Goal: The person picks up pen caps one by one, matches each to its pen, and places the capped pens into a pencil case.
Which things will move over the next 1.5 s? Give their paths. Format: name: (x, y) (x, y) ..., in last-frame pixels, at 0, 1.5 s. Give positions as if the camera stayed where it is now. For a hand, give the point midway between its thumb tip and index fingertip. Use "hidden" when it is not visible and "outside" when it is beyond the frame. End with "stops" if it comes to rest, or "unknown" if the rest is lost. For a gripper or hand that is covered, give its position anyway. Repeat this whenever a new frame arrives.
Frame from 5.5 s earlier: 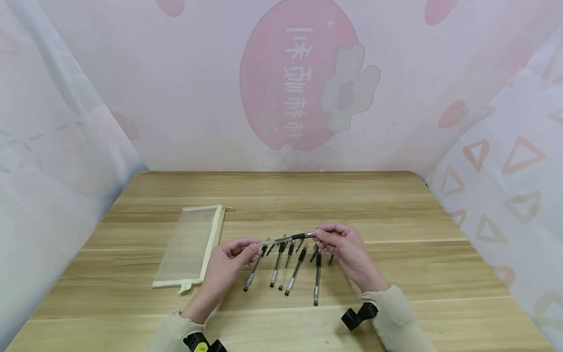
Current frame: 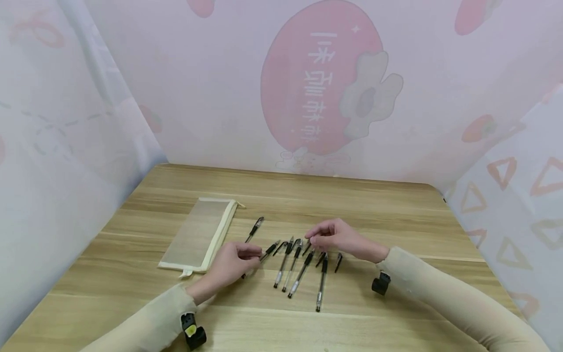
right hand: (302, 239) (277, 238)

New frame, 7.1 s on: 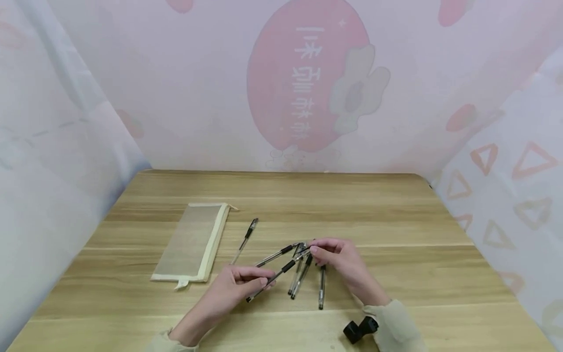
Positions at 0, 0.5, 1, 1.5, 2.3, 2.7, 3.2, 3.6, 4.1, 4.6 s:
black gel pen: (275, 277) (278, 274) (279, 257) stops
left hand: (263, 278) (264, 274) (254, 261) (253, 259) (248, 257) stops

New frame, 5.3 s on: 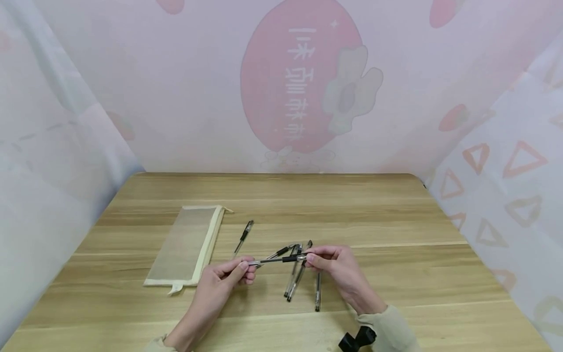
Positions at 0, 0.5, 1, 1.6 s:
right hand: (298, 256) (298, 256) (300, 253) (303, 245)

